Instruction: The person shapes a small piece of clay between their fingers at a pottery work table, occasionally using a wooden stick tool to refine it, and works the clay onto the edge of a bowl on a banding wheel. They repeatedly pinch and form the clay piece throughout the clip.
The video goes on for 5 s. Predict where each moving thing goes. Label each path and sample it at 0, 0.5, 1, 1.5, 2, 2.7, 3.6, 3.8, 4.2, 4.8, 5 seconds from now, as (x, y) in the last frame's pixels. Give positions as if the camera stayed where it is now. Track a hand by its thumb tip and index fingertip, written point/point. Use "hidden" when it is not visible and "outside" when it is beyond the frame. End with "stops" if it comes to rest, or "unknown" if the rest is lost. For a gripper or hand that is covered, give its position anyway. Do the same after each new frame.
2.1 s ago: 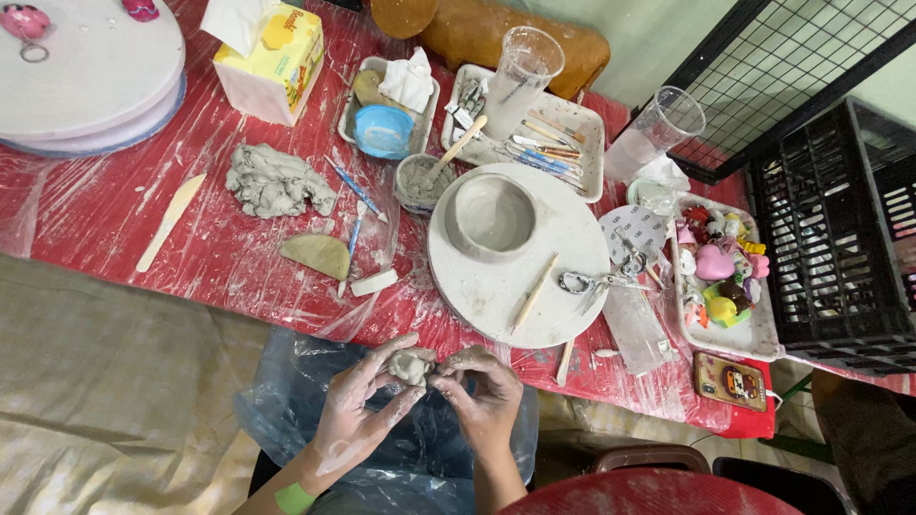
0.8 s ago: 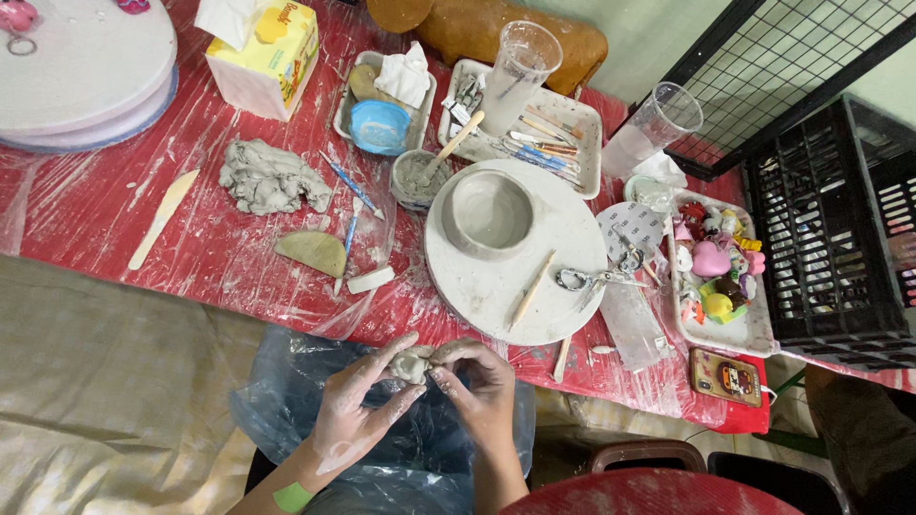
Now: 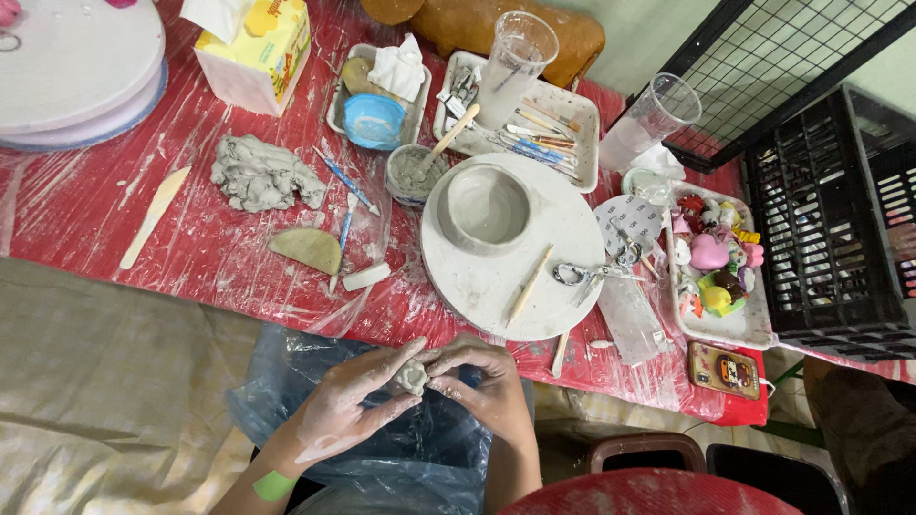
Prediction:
small gray clay figure: (411, 376) (413, 377) (403, 358) (413, 354) (411, 355) (366, 310) (379, 317) (400, 334) (428, 353) (434, 352) (431, 364)
pointed wooden sculpting stick: (530, 286) (530, 286) (530, 286) (536, 285) (522, 328) (545, 52) (537, 246) (500, 324) (513, 341) (506, 341) (517, 329)
left hand: (416, 406)/(421, 341) (416, 407)/(421, 342) (411, 392)/(407, 312) (421, 380)/(409, 315) (418, 378)/(410, 315) (378, 332)/(361, 278) (392, 338)/(370, 276) (413, 359)/(392, 291) (439, 380)/(430, 315) (443, 379)/(437, 315) (443, 388)/(437, 322)
right hand: (431, 384)/(433, 371) (434, 378)/(435, 369) (521, 318)/(523, 309) (525, 295)/(549, 273) (535, 303)/(544, 277) (536, 53)/(546, 62) (547, 232)/(528, 228) (527, 309)/(503, 314) (533, 330)/(510, 333) (529, 325)/(509, 331) (539, 316)/(518, 323)

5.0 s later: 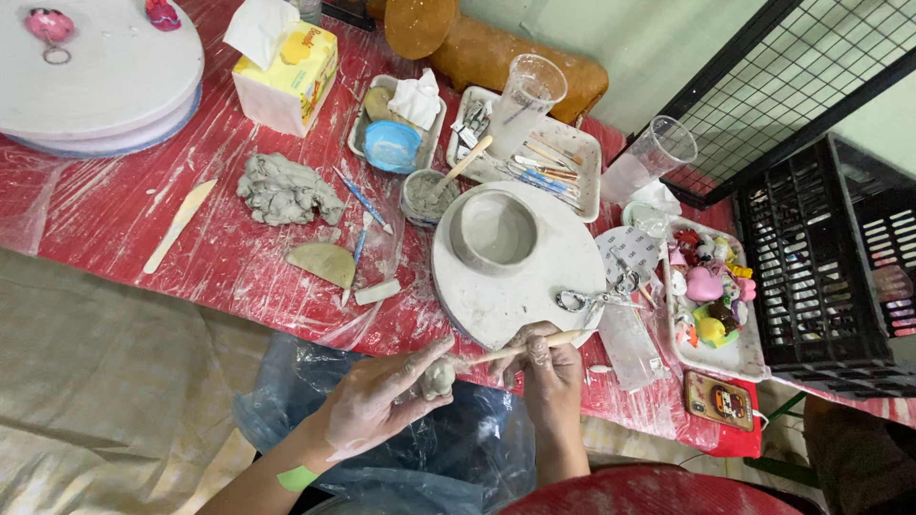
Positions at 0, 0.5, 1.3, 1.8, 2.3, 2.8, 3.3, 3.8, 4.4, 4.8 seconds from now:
pointed wooden sculpting stick: (520, 349) (522, 394) (524, 397) (489, 352) (475, 355) (509, 361) (513, 373) (531, 406) (515, 367) (514, 366)
left hand: (447, 403)/(446, 337) (458, 393)/(445, 339) (460, 391)/(447, 342) (459, 394)/(457, 350) (452, 398)/(453, 357) (452, 396)/(442, 333) (435, 393)/(452, 377) (439, 389)/(458, 357) (440, 392)/(454, 349) (438, 392)/(453, 348)
right hand: (541, 337)/(519, 344) (495, 406)/(501, 394) (471, 395)/(490, 391) (468, 376)/(478, 360) (469, 380)/(471, 358) (464, 376)/(485, 360) (458, 388)/(488, 379) (473, 390)/(506, 390) (467, 387)/(494, 373) (467, 386)/(493, 373)

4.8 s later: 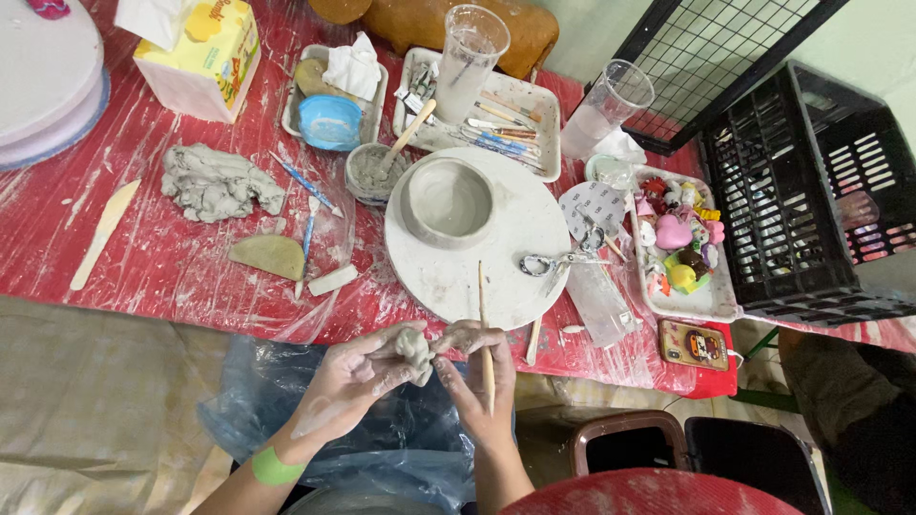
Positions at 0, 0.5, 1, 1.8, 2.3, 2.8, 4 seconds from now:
small gray clay figure: (412, 352) (417, 356) (408, 352) (398, 342) (395, 332) (408, 355) (413, 364)
pointed wooden sculpting stick: (485, 338) (500, 342) (477, 417) (487, 401) (519, 366) (467, 335) (466, 334)
left hand: (411, 373)/(424, 327) (413, 377)/(425, 329) (416, 371)/(406, 317) (405, 357)/(396, 317) (377, 340)/(390, 309) (408, 369)/(399, 334) (413, 369)/(413, 362)
right hand: (440, 363)/(465, 348) (454, 370)/(476, 357) (481, 437)/(484, 411) (482, 405)/(492, 394) (481, 383)/(479, 372) (431, 356)/(450, 347) (439, 354)/(452, 348)

